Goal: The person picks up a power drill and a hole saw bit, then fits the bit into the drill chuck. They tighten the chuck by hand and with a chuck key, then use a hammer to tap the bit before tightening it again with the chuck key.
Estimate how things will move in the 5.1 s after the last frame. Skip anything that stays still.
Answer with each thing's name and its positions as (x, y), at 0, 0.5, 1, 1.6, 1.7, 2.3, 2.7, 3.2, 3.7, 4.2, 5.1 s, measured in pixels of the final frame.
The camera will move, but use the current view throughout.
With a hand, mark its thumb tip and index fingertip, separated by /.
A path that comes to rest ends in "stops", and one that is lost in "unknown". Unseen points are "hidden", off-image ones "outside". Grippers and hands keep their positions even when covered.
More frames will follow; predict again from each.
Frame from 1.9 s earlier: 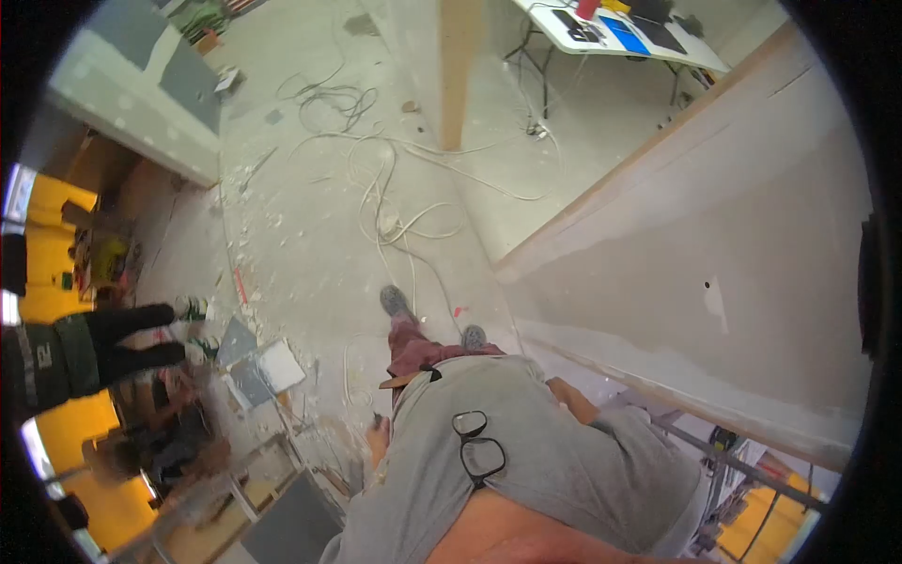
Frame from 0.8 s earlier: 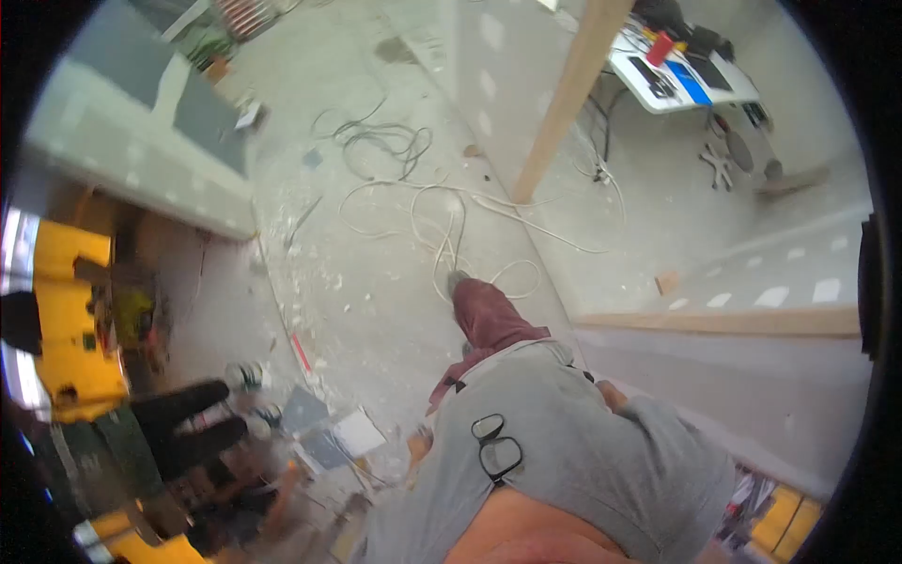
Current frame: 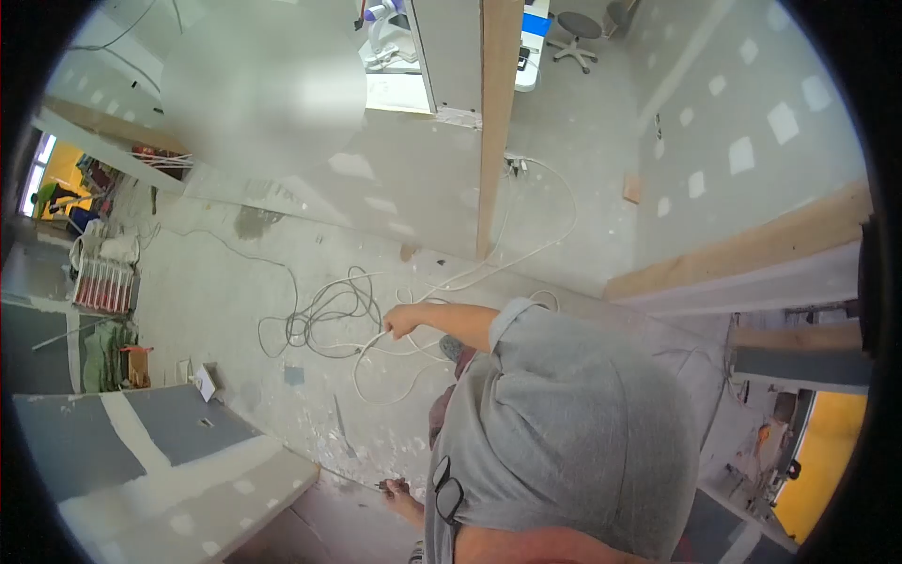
metal hole saw bit: (385, 486) (388, 391) (396, 292) (506, 123) (520, 104) (570, 36) (581, 21) (592, 7) outside outside outside
gray swivel chair: (579, 28) (579, 28) (579, 28) (579, 28) (579, 28) (579, 28) (579, 28) (581, 27) (562, 30) stops
left hand: (387, 478)/(393, 476) (391, 431)/(385, 434) (410, 293)/(407, 299) (563, 133)/(558, 143) (563, 134)/(557, 142) (575, 38)/(573, 39) (605, 46)/(602, 51) (610, 13)/(610, 16) outside outside outside
right hand: (397, 333)/(393, 328) (610, 364)/(610, 366) (563, 361)/(562, 351) (661, 192)/(661, 196) (656, 156)/(655, 159) (668, 58)/(668, 64) (645, 12)/(645, 17) outside/(628, 5) (606, 2)/(607, 8) outside (548, 12)/(550, 12)

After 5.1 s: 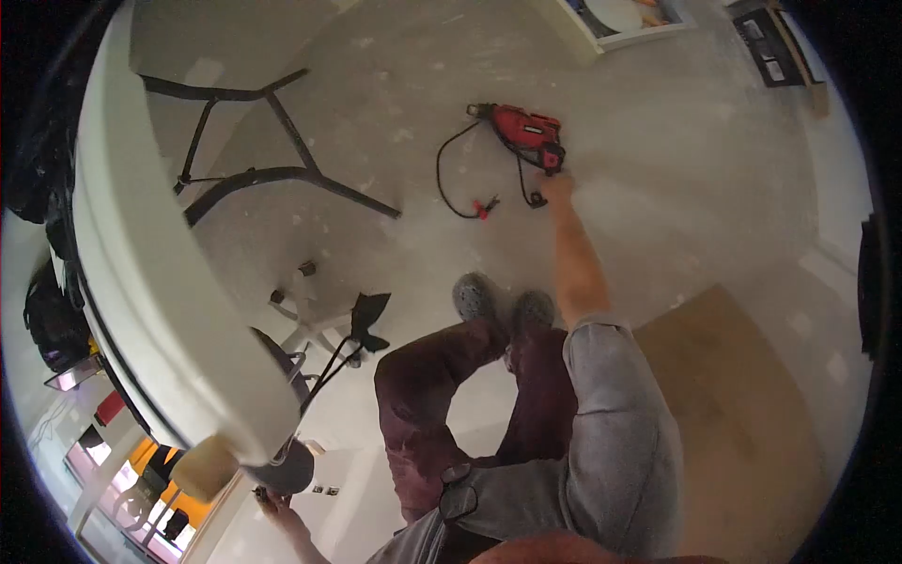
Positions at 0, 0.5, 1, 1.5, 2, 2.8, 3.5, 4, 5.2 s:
red corded power drill: (524, 130) (559, 242) (425, 505) (254, 555) (209, 527) (160, 505) (163, 492) (152, 478) (166, 498)
metal hole saw bit: (262, 493) (296, 546) outside outside (291, 559) (183, 524) (175, 506) (158, 489) (195, 502)
left hand: (268, 488)/(258, 480) (301, 544)/(295, 540) outside outside/(294, 563) (286, 555)/(287, 554) (179, 520)/(182, 521) (170, 504)/(172, 498) (152, 487)/(156, 483) (193, 500)/(195, 500)
right hand: (539, 165)/(557, 166) (553, 237)/(545, 232) (442, 534)/(447, 531) outside (205, 537)/(203, 536) (153, 511)/(153, 509) (154, 494)/(155, 493) (146, 482)/(146, 482) (162, 497)/(162, 497)

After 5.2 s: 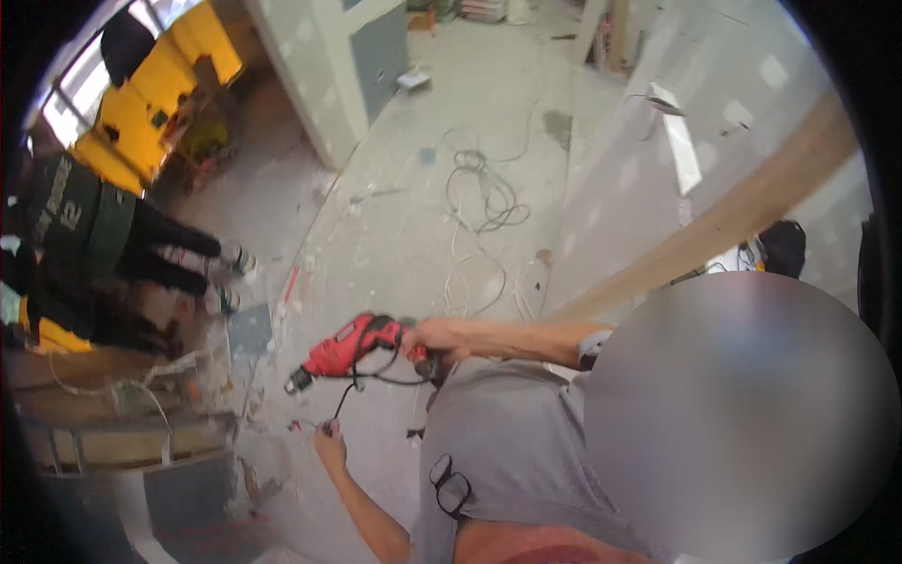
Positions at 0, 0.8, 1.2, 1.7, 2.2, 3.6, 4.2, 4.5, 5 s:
red corded power drill: (350, 347) (269, 291) (260, 314) (196, 404) (213, 455) (241, 475) (185, 486) (169, 508) (232, 518)
metal hole saw bit: (326, 429) (268, 432) (204, 430) (249, 450) (251, 513) hidden hidden hidden (228, 499)
left hand: (331, 421)/(328, 425) (268, 413)/(271, 415) (201, 410)/(208, 412) (233, 442)/(236, 436) (235, 498)/(241, 498) (242, 502)/(239, 479) (180, 484)/(176, 461) (166, 520)/(165, 492) (233, 540)/(222, 500)
right hand: (399, 346)/(408, 346) (300, 276)/(304, 276) (286, 287)/(290, 283) (224, 370)/(229, 367) (231, 425)/(236, 422) (257, 449)/(247, 441) (316, 407)/(332, 402) (294, 423)/(297, 423) (236, 460)/(236, 473)

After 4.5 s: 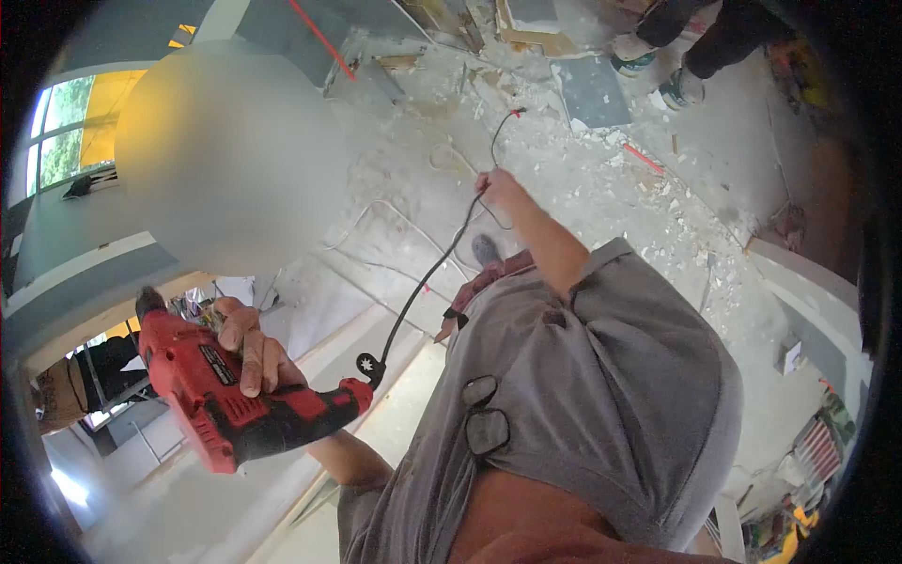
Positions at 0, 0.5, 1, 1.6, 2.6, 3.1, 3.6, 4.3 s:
red corded power drill: (211, 388) (278, 276) (255, 278) (221, 356) (286, 275) (280, 312) (286, 334) (280, 351)
left hand: (186, 347)/(223, 294) (248, 286)/(297, 245) (223, 300)/(281, 253) (210, 369)/(230, 333) (278, 288)/(299, 250) (275, 321)/(290, 293) (279, 343)/(294, 314) (272, 363)/(285, 334)
right hand: (472, 177)/(473, 176) (371, 281)/(351, 270) (399, 168)/(382, 187) (586, 169)/(580, 165) (301, 213)/(301, 207) (415, 146)/(411, 155) (439, 170)/(436, 167) (499, 125)/(484, 129)

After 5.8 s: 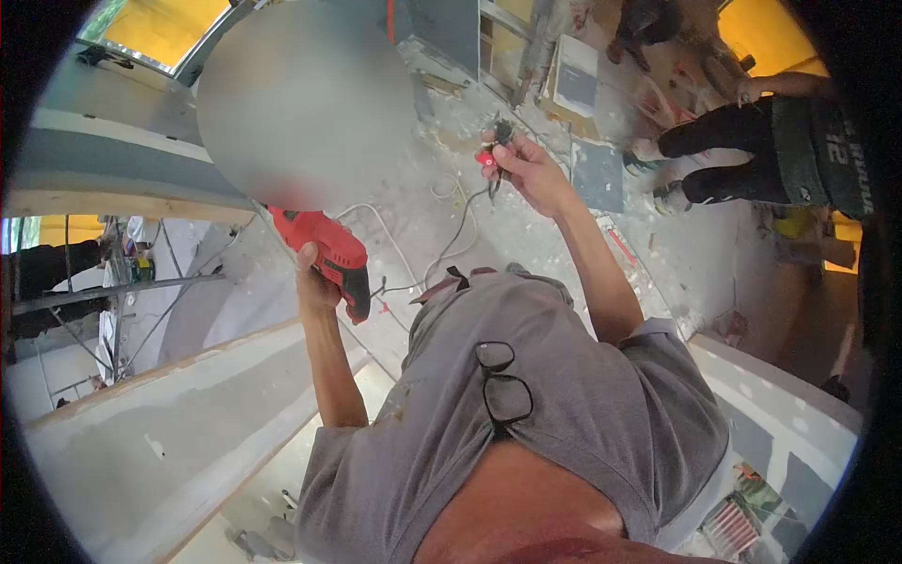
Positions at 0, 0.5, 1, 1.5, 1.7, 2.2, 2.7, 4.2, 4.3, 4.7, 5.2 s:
red corded power drill: (321, 243) (335, 215) (336, 215) (329, 226) (332, 224) (305, 239) (276, 272) (306, 284) (312, 279) (317, 275) (332, 258)
metal hole saw bit: hidden hidden hidden (357, 208) (356, 204) (337, 213) hidden hidden hidden hidden (295, 321)
left hand: (304, 244)/(327, 218) (321, 225)/(351, 201) (328, 241)/(372, 193) (314, 255)/(364, 195) (317, 256)/(370, 192) (282, 258)/(330, 202) (273, 236)/(283, 242) (324, 312)/(313, 259) (332, 298)/(315, 253) (284, 289)/(311, 263) (287, 310)/(287, 298)
right hand: (499, 144)/(486, 136) (512, 142)/(481, 140) (481, 159)/(452, 156) (455, 144)/(424, 151) (423, 126)/(390, 134) (404, 132)/(381, 128) (397, 196)/(389, 198) (316, 227)/(310, 221) (298, 248)/(295, 227) (293, 262)/(293, 253) (300, 230)/(300, 234)

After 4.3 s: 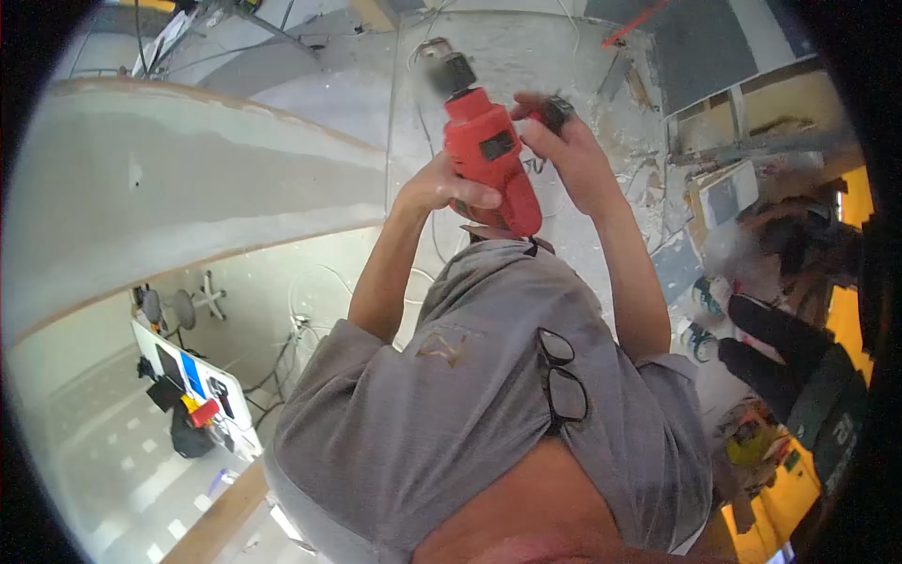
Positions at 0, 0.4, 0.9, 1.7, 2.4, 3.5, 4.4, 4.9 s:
red corded power drill: (488, 158) (485, 155) (504, 151) (505, 231) (534, 251) (437, 287) (442, 298) (454, 298)
metal hole saw bit: hidden hidden (405, 167) (425, 206) (448, 248) (305, 326) (315, 332) (329, 345)
left hand: (497, 199)/(507, 136) (442, 136)/(479, 135) (411, 152)/(416, 139) (444, 191)/(443, 165) (473, 229)/(436, 204) (309, 330)/(297, 297) (321, 328)/(311, 307) (336, 345)/(321, 319)
right hand: (522, 124)/(521, 97) (480, 121)/(478, 110) (510, 101)/(493, 100) (500, 221)/(479, 198) (539, 250)/(507, 210) (452, 294)/(413, 265) (458, 306)/(420, 278) (468, 305)/(431, 277)

